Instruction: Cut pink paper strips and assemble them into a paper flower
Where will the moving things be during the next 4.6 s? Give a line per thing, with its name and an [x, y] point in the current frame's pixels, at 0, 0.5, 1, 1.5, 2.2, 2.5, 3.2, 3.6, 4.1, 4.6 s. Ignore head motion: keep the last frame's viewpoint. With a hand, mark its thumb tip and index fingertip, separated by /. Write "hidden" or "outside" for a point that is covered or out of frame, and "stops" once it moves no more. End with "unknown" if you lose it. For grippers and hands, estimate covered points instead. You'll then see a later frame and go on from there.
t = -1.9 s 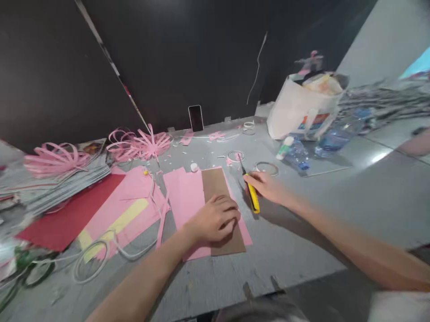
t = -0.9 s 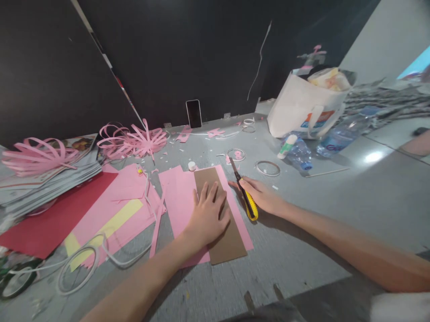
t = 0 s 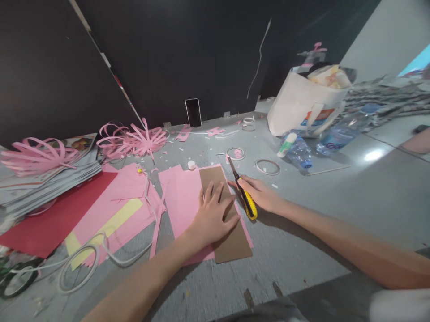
yellow and black utility knife: [245, 196] [244, 195] [244, 196] [244, 196] [244, 195] [244, 195] [243, 195] [244, 191] [246, 187] [240, 187]
left hand: [238, 217]/[236, 198] [237, 215]/[232, 198] [237, 215]/[232, 198] [236, 215]/[232, 198] [236, 214]/[230, 192] [237, 215]/[230, 193] [237, 215]/[232, 198] [237, 215]/[232, 194] [229, 208]/[231, 194] [228, 209]/[231, 197]

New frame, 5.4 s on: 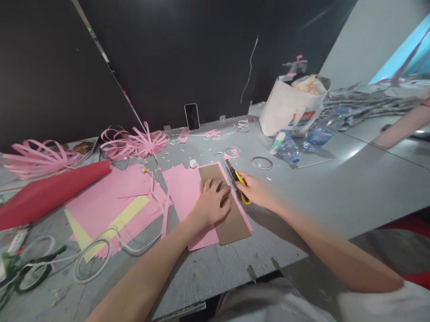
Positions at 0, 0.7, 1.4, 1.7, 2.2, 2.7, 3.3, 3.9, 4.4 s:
yellow and black utility knife: [239, 182] [235, 178] [230, 176] [228, 176] [228, 176] [227, 177] [228, 178] [230, 181] [232, 185]
left hand: [229, 200]/[232, 191] [230, 200]/[229, 188] [230, 199]/[229, 187] [229, 199]/[229, 186] [229, 199]/[230, 186] [229, 199]/[226, 184] [229, 199]/[227, 184] [229, 199]/[227, 185] [229, 199]/[226, 187]
right hand: [237, 182]/[234, 181] [236, 181]/[230, 171] [232, 179]/[226, 174] [230, 179]/[225, 174] [230, 180]/[225, 175] [231, 180]/[226, 176] [232, 182]/[226, 180] [233, 185]/[226, 180] [234, 188]/[228, 184]

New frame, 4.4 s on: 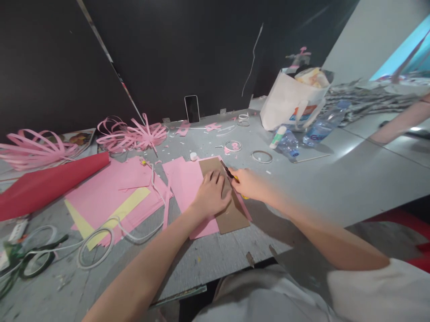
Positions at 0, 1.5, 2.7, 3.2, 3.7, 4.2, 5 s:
yellow and black utility knife: [232, 177] [261, 226] [314, 265] [264, 176] stops
right hand: [234, 181]/[228, 177] [263, 232]/[250, 212] [303, 264]/[282, 234] [260, 177]/[258, 177] [223, 157]/[222, 159] [218, 157]/[223, 161] [218, 158]/[221, 160]

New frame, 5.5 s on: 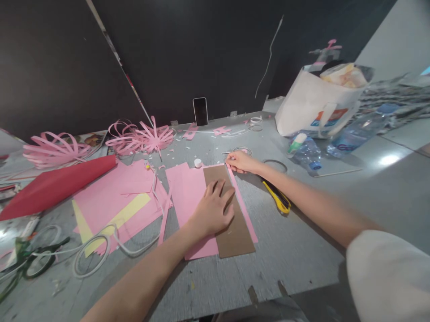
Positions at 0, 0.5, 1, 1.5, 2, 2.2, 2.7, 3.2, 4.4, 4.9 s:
pink paper strip: [243, 203] [244, 204] [252, 217] [253, 217] [253, 217] [254, 218] [251, 216] [252, 200] stops
pink paper strip: hidden hidden hidden hidden hidden hidden hidden [165, 241] [156, 230] [186, 233]
left hand: [230, 206]/[234, 190] [225, 195]/[229, 187] [213, 179]/[214, 181] [213, 181]/[215, 182] [217, 182]/[217, 184] [217, 182]/[218, 184] [213, 182]/[216, 181] [201, 173]/[205, 171] [182, 169]/[178, 170] [193, 169]/[197, 171]
right hand: [226, 163]/[229, 166] [222, 158]/[228, 162] [210, 177]/[213, 176] [210, 179]/[212, 178] [214, 181]/[213, 179] [216, 181]/[213, 178] [211, 179]/[213, 187] [215, 179]/[223, 183] [212, 176]/[214, 179] [213, 175]/[214, 178]

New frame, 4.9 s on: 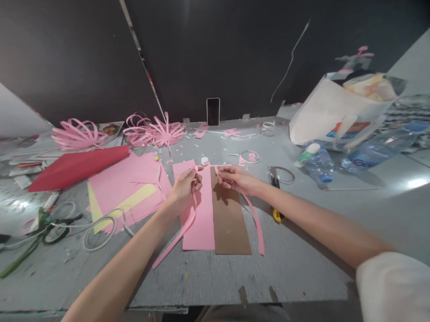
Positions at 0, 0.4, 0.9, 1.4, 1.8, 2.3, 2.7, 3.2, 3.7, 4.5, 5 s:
pink paper strip: [251, 206] [252, 208] [252, 211] [251, 213] [251, 213] [250, 212] [251, 218] [247, 210] [241, 210] [266, 157] [260, 167]
pink paper strip: [185, 226] [184, 231] [185, 231] [184, 231] [182, 228] [195, 236] [197, 243] [195, 226] [200, 225] [229, 210] [222, 234]
left hand: [200, 166]/[203, 169] [209, 177]/[206, 173] [209, 177]/[207, 175] [203, 176]/[204, 172] [200, 190]/[195, 175] [208, 203]/[206, 194] [209, 208]/[205, 201] [213, 178]/[210, 187] [204, 168]/[201, 175] [223, 173]/[218, 184] [213, 178]/[211, 188]
right hand: [218, 175]/[219, 178] [217, 177]/[223, 181] [216, 177]/[220, 182] [216, 177]/[220, 182] [215, 178]/[220, 182] [217, 183]/[215, 182] [214, 191]/[212, 193] [215, 177]/[216, 181] [218, 173]/[219, 175] [248, 135]/[253, 140] [232, 150]/[241, 155]

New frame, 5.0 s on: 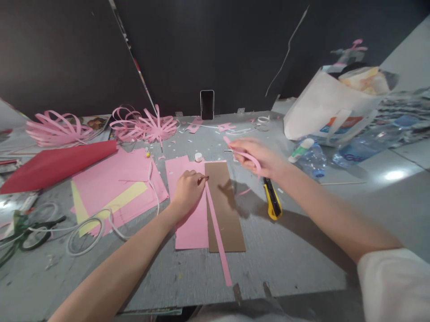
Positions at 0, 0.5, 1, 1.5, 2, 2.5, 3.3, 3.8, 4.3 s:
pink paper strip: [255, 163] [281, 220] [236, 230] [239, 224] [244, 215] [244, 210] [243, 212] stops
pink paper strip: [217, 231] [218, 231] [219, 231] [227, 228] stops
right hand: [227, 145]/[236, 151] [232, 190]/[249, 201] [209, 190]/[216, 197] [210, 180]/[213, 183] [211, 178]/[212, 177] [212, 174]/[207, 175] [209, 176]/[207, 182] stops

